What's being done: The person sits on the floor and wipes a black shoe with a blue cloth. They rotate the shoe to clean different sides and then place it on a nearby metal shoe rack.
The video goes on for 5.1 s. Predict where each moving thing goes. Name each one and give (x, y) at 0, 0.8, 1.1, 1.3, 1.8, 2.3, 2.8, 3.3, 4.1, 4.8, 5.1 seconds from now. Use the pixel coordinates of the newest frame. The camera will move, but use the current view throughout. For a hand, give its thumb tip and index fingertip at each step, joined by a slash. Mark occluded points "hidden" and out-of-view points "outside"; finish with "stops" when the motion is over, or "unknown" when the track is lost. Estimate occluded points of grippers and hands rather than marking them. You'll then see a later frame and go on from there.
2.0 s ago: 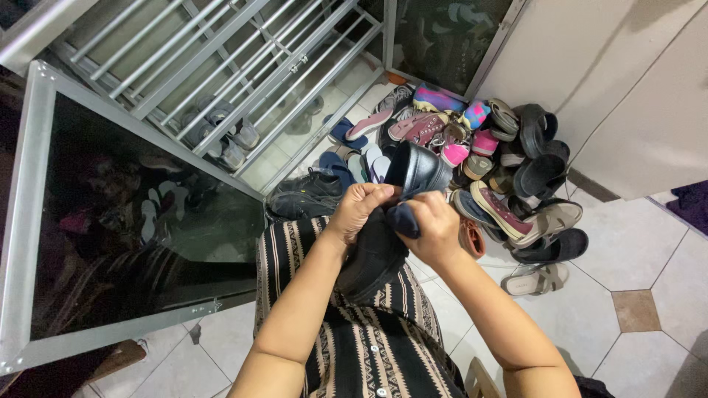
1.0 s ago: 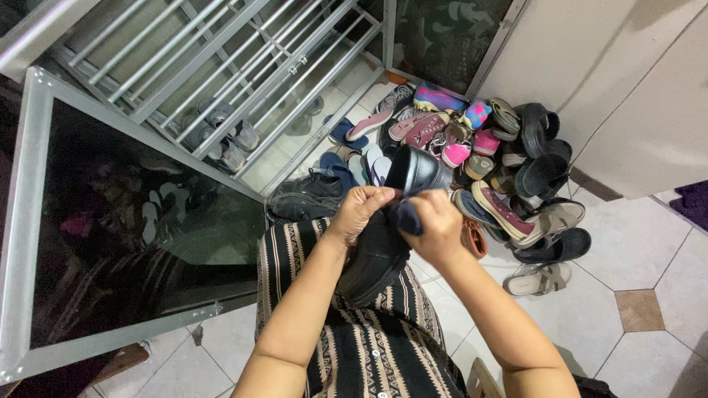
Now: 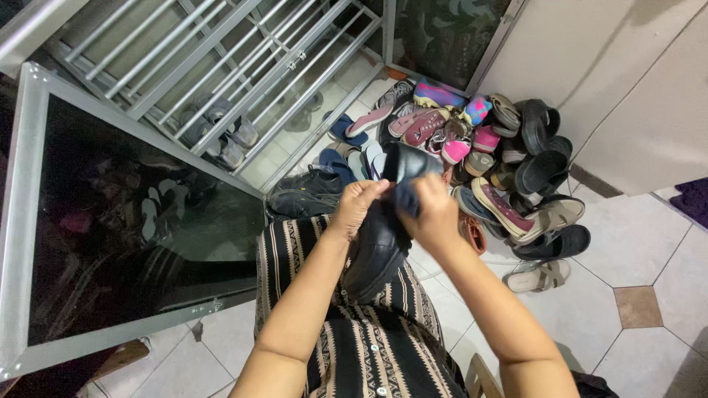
black leather loafer: (387, 221) (386, 191) (399, 201) (398, 196) (397, 190) (403, 180) (403, 175) (405, 170) (403, 167) (415, 164) (440, 158)
dark blue cloth: (407, 198) (450, 214) (493, 173) (455, 188) (407, 185) (411, 195) (414, 199) (418, 197) (437, 171) (450, 187) (472, 188)
left hand: (384, 183)/(392, 188) (372, 160)/(377, 160) (390, 188)/(386, 181) (385, 185)/(384, 182) (388, 182)/(386, 179) (385, 181)/(382, 176) (384, 178)/(379, 174) (384, 179)/(380, 174) (381, 180)/(378, 175) (384, 169)/(387, 165) (426, 189)/(421, 183)
right hand: (403, 204)/(413, 188) (434, 213)/(452, 192) (473, 168)/(490, 158) (439, 191)/(461, 174) (404, 190)/(413, 166) (406, 198)/(415, 180) (407, 195)/(420, 181) (406, 194)/(422, 179) (419, 177)/(437, 161) (439, 195)/(430, 174) (467, 177)/(448, 169)

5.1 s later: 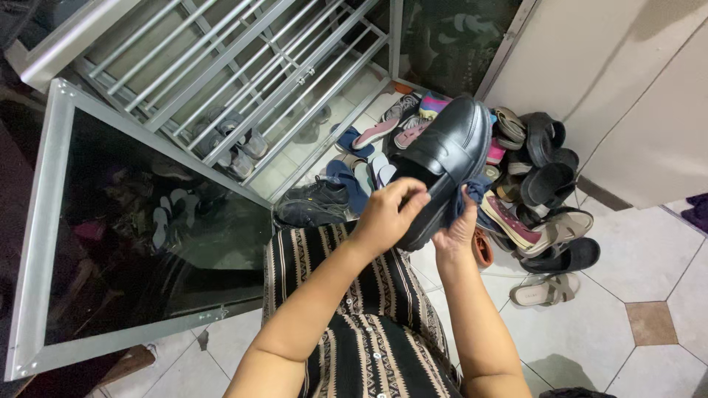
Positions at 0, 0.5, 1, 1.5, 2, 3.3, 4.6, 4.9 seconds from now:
black leather loafer: (439, 168) (416, 180) (406, 192) (408, 192) (408, 192) (409, 190) stops
dark blue cloth: (470, 197) (470, 193) (431, 190) (441, 184) (433, 190) (427, 202) (398, 230) (409, 225)
left hand: (424, 198)/(419, 192) (375, 187)/(382, 196) (382, 190)/(382, 202) (384, 192)/(384, 204) (381, 192)/(385, 205) (377, 191)/(383, 205) (380, 190)/(384, 204) (383, 190)/(386, 203)
right hand: (465, 186)/(447, 178) (455, 189)/(460, 181) (416, 197)/(431, 183) (426, 184)/(438, 176) (420, 193)/(432, 182) (416, 215)/(425, 195) (399, 236)/(406, 218) (405, 231)/(412, 210)

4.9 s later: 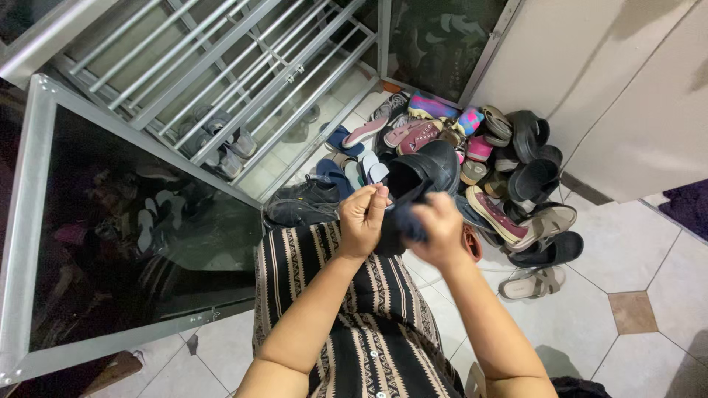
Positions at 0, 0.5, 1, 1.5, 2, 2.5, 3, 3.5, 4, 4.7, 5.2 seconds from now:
dark blue cloth: (409, 223) (397, 228) (388, 237) (389, 239) (394, 233) (398, 228) (403, 229) (412, 224) (417, 217) (386, 236) (385, 239)
right hand: (405, 230)/(412, 208) (398, 241)/(404, 216) (391, 249)/(401, 226) (394, 246)/(398, 227) (393, 245)/(400, 225) (400, 236)/(407, 219) (401, 235)/(409, 215) (409, 230)/(415, 210) (406, 230)/(416, 206) (392, 245)/(396, 227) (394, 249)/(390, 235)

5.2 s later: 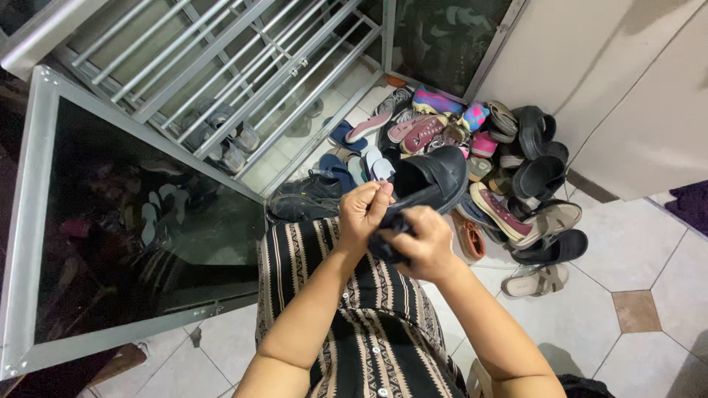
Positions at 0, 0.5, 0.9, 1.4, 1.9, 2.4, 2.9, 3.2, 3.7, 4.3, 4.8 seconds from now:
dark blue cloth: (388, 235) (388, 239) (394, 228) (385, 237) (388, 239) (390, 240) (394, 236) (396, 231) (392, 239) (412, 222) (423, 211)
right hand: (397, 246)/(394, 232) (394, 250)/(396, 231) (398, 240)/(396, 220) (390, 251)/(394, 230) (392, 247)/(397, 230) (393, 249)/(397, 232) (398, 244)/(404, 226) (398, 241)/(404, 221) (394, 250)/(401, 231) (408, 225)/(416, 207) (415, 221)/(421, 196)

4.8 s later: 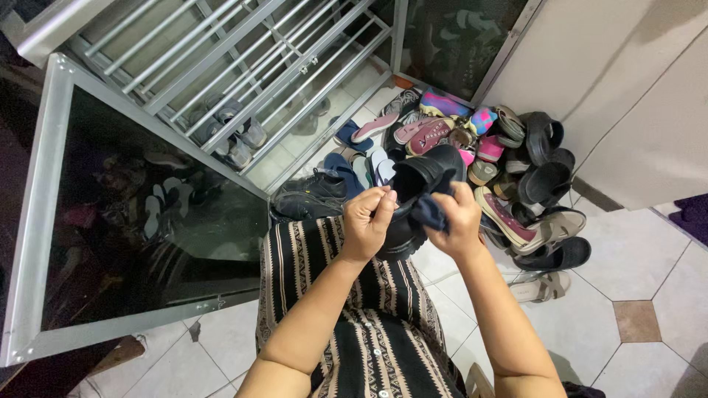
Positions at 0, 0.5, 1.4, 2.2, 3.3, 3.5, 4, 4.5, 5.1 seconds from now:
black leather loafer: (417, 196) (415, 196) (414, 197) (418, 199) (423, 207) (404, 208) (401, 185) stops
dark blue cloth: (429, 212) (432, 206) (428, 207) (399, 237) (470, 217) (465, 198) (426, 202) (429, 204) (435, 219)
left hand: (392, 193)/(392, 207) (394, 193)/(392, 208) (393, 190)/(387, 208) (393, 191)/(389, 208) (407, 194)/(416, 195) (405, 184)/(417, 182) (383, 178)/(390, 172) (378, 188)/(383, 183) (382, 186)/(384, 180)
right hand: (421, 222)/(428, 197) (424, 214)/(432, 192) (420, 219)/(426, 195) (399, 246)/(405, 225) (427, 240)/(473, 208) (450, 208)/(472, 183) (406, 210)/(418, 185) (409, 212)/(422, 199) (419, 222)/(429, 213)

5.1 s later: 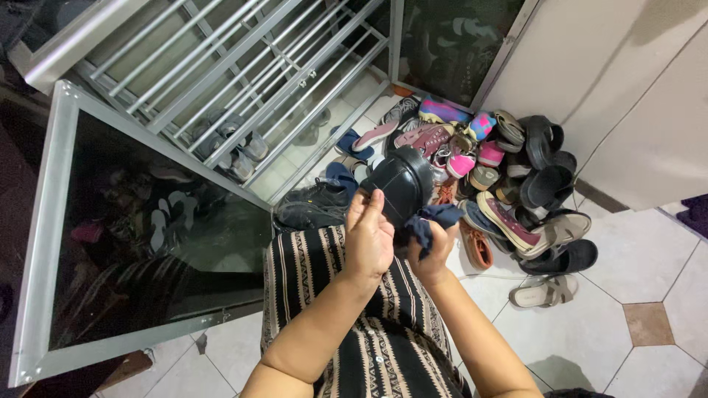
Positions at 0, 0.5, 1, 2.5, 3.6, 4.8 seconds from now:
dark blue cloth: (431, 222) (442, 218) (443, 213) (443, 201) (438, 199) (426, 211)
left hand: (377, 191)/(378, 184) (385, 190)/(387, 182) (390, 194)/(392, 187) (392, 198)/(394, 190) (387, 201)/(389, 194) (394, 193)/(397, 188)
right hand: (415, 226)/(425, 216) (420, 224)/(430, 214) (419, 220)/(432, 210) (425, 209)/(436, 201) (420, 207)/(430, 198) (413, 217)/(420, 211)

